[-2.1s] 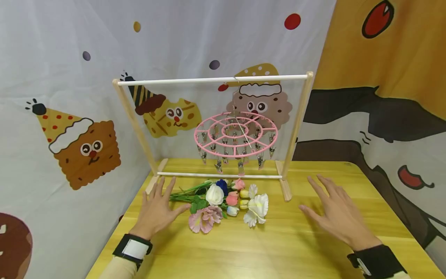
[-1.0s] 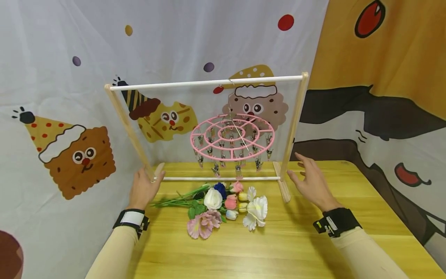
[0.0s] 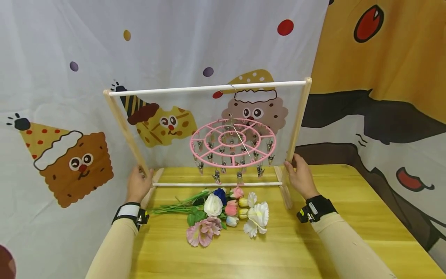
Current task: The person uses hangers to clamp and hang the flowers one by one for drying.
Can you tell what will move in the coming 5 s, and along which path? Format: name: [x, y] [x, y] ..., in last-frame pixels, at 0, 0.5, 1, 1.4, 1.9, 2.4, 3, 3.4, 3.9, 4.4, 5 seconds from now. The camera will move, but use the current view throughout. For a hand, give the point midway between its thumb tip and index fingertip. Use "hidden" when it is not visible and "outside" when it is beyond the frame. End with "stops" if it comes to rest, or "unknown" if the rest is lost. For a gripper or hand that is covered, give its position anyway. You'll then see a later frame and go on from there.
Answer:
wooden rack with white rails: [209, 88] [219, 88] [231, 88] [238, 88] [246, 88] [248, 89] [250, 90] stops
round pink clip hanger: [233, 141] [243, 142] [255, 142] [262, 143] [271, 145] [271, 147] [275, 149] stops
left hand: [149, 168] [152, 171] [160, 171] [163, 173] [168, 176] [168, 176] [169, 179] [169, 180] [169, 181] [170, 182] [170, 186]
right hand: [290, 158] [300, 160] [309, 161] [317, 162] [325, 164] [327, 166] [331, 169] [333, 170] [335, 172] [337, 173] [350, 170]

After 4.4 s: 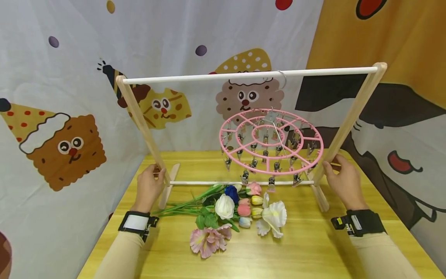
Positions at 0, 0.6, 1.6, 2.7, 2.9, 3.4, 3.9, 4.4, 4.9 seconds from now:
round pink clip hanger: [270, 138] [270, 138] [269, 138] [241, 140] [242, 139] [245, 138] stops
pink iris flower: [210, 240] [210, 240] [210, 240] [210, 240] [210, 240] [210, 240] [210, 240] [210, 240] [223, 237]
left hand: [164, 168] [164, 172] [220, 165] [203, 162] [203, 162] [201, 167] [204, 197] [219, 224] [226, 229]
right hand: [330, 159] [343, 157] [323, 145] [293, 144] [294, 143] [300, 150] [285, 181] [259, 214] [259, 216]

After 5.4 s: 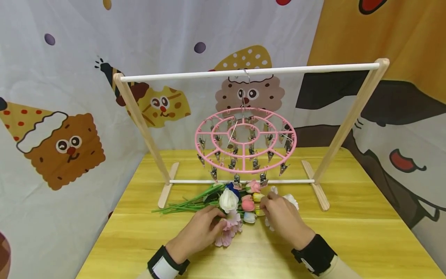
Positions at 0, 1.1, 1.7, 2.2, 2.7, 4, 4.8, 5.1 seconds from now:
white iris flower: [284, 206] [313, 193] [293, 196] [282, 200] [277, 210] [274, 206] [277, 217] [279, 217]
pink iris flower: [229, 230] [233, 242] stops
left hand: [228, 222] [220, 221] [226, 208] [251, 199] [261, 190] [259, 191] [257, 191] [255, 189]
right hand: [267, 211] [303, 198] [290, 200] [286, 197] [283, 197] [270, 200] [261, 186] [266, 181]

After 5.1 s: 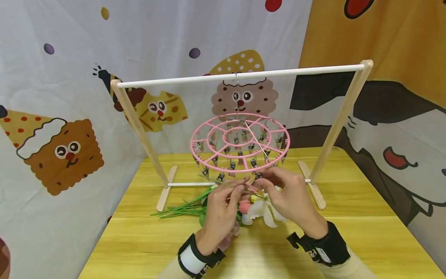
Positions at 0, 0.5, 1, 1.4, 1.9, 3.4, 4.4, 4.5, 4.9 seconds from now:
white iris flower: [266, 210] [270, 207] [267, 203] [263, 202] [260, 201] [267, 192] [271, 183] [271, 182] [267, 172]
left hand: [250, 188] [253, 185] [254, 186] [252, 188] [249, 180] [228, 203] [212, 212] [212, 217] [217, 223]
right hand: [260, 180] [262, 177] [260, 176] [260, 176] [260, 178] [276, 171] [284, 162] [285, 162] [289, 167]

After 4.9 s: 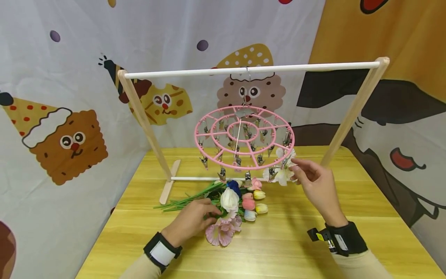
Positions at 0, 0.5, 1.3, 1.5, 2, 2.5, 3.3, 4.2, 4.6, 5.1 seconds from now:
white iris flower: [284, 170] [278, 150] stops
pink iris flower: [223, 230] [223, 230] [232, 224] [233, 222] [235, 217] [245, 210] [286, 196] [273, 195] stops
left hand: [220, 219] [222, 223] [228, 219] [228, 218] [229, 217] [223, 215] [214, 208] [227, 201] [226, 201] [226, 198]
right hand: [296, 165] [287, 194] [252, 215] [241, 220] [236, 223] [247, 216] [280, 202] [267, 202] [266, 202] [273, 198]

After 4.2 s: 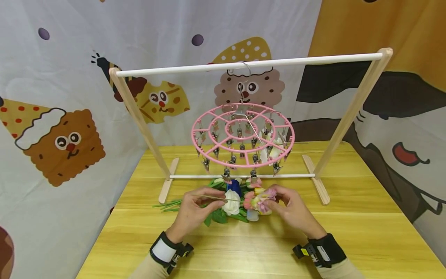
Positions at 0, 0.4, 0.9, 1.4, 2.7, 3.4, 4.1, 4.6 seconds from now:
pink iris flower: [265, 201] [263, 200] [260, 202] [266, 206] [283, 201] stops
left hand: [225, 200] [224, 200] [223, 197] [228, 199] [252, 196] [253, 191] [259, 188] [261, 187]
right hand: [266, 201] [265, 201] [273, 196] [293, 165] [277, 167] [273, 174] stops

